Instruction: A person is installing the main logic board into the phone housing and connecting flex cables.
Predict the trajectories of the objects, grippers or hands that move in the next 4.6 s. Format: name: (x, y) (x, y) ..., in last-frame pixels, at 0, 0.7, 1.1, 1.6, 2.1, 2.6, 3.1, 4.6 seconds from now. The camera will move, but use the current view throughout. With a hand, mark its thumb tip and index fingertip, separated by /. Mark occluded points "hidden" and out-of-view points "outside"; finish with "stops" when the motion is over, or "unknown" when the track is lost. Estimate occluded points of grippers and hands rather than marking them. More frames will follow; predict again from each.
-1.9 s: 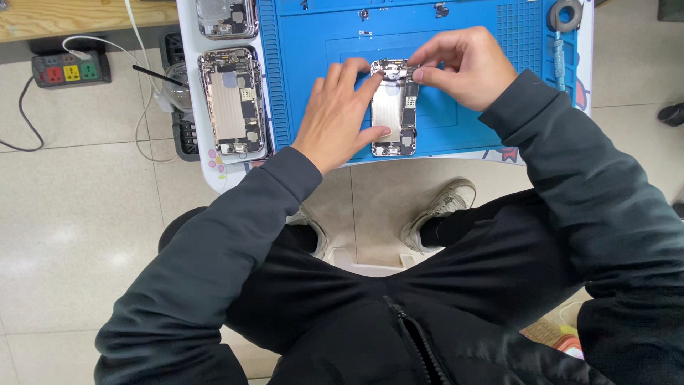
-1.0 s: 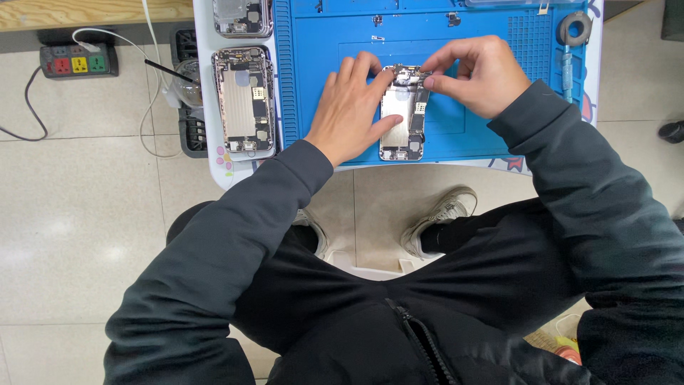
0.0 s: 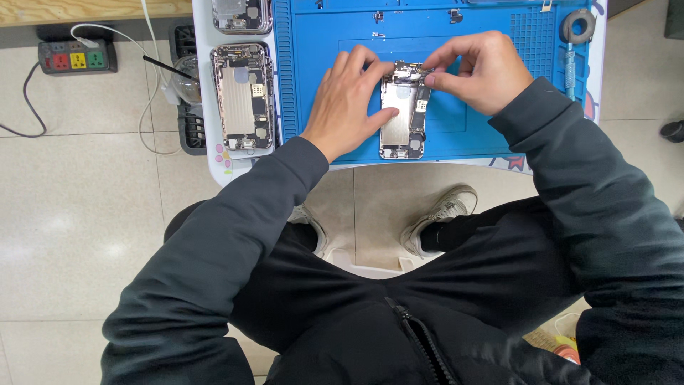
right hand: (426, 79)/(426, 69) (426, 78)/(427, 69) (423, 79)/(425, 68) (417, 77)/(421, 69) (414, 77)/(416, 67) (416, 80)/(422, 65) (418, 86)/(424, 72) (413, 103)/(420, 70)

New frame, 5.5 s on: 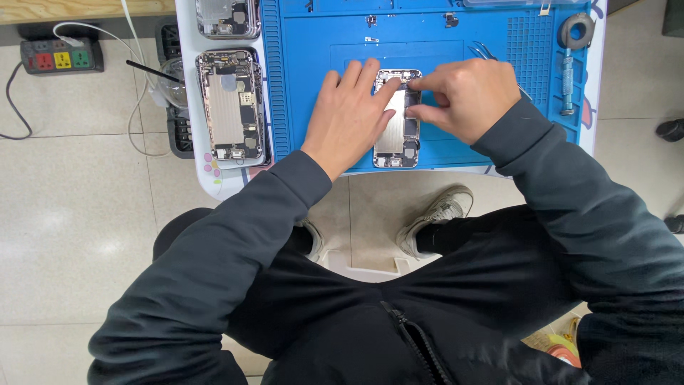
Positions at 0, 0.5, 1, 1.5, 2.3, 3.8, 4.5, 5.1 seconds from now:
left hand: (392, 109)/(391, 80) (391, 108)/(391, 81) (400, 118)/(392, 81) (410, 124)/(392, 83) stops
right hand: (409, 109)/(411, 86) (413, 108)/(417, 87) (419, 146)/(424, 141) (410, 143)/(428, 143) (413, 138)/(432, 146) (413, 136)/(430, 139) (415, 129)/(436, 140) (424, 102)/(441, 102)

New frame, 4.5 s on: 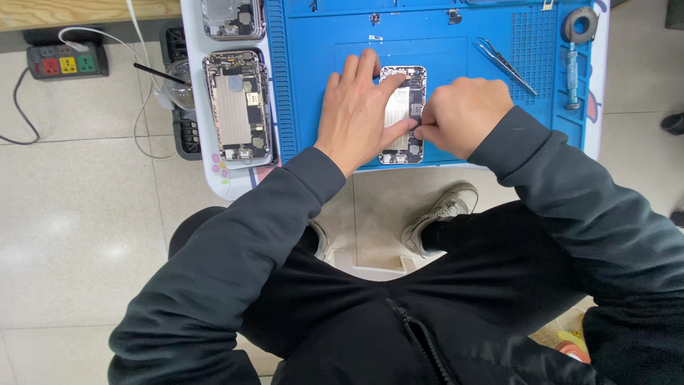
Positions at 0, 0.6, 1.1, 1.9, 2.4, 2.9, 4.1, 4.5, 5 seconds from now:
open silver phone housing: (402, 114) (402, 117) (403, 116) (404, 116) (415, 119) (416, 121) (423, 124) stops
black logic board: (417, 108) (417, 108) (417, 108) (419, 112) (431, 115) (432, 118) (441, 121) stops
left hand: (415, 122)/(399, 81) (414, 124)/(399, 83) (416, 130)/(397, 83) (415, 133)/(401, 80) (422, 136)/(413, 86) (425, 119)/(403, 54) (416, 86)/(421, 78) (411, 88)/(419, 83) (410, 88)/(419, 83)
right hand: (420, 127)/(442, 138) (430, 100)/(446, 100) (407, 100)/(420, 64) (413, 83)/(427, 65) (428, 82)/(429, 74) (429, 85)/(428, 76) (437, 92)/(435, 75) (434, 93)/(432, 77) (433, 92)/(432, 79)

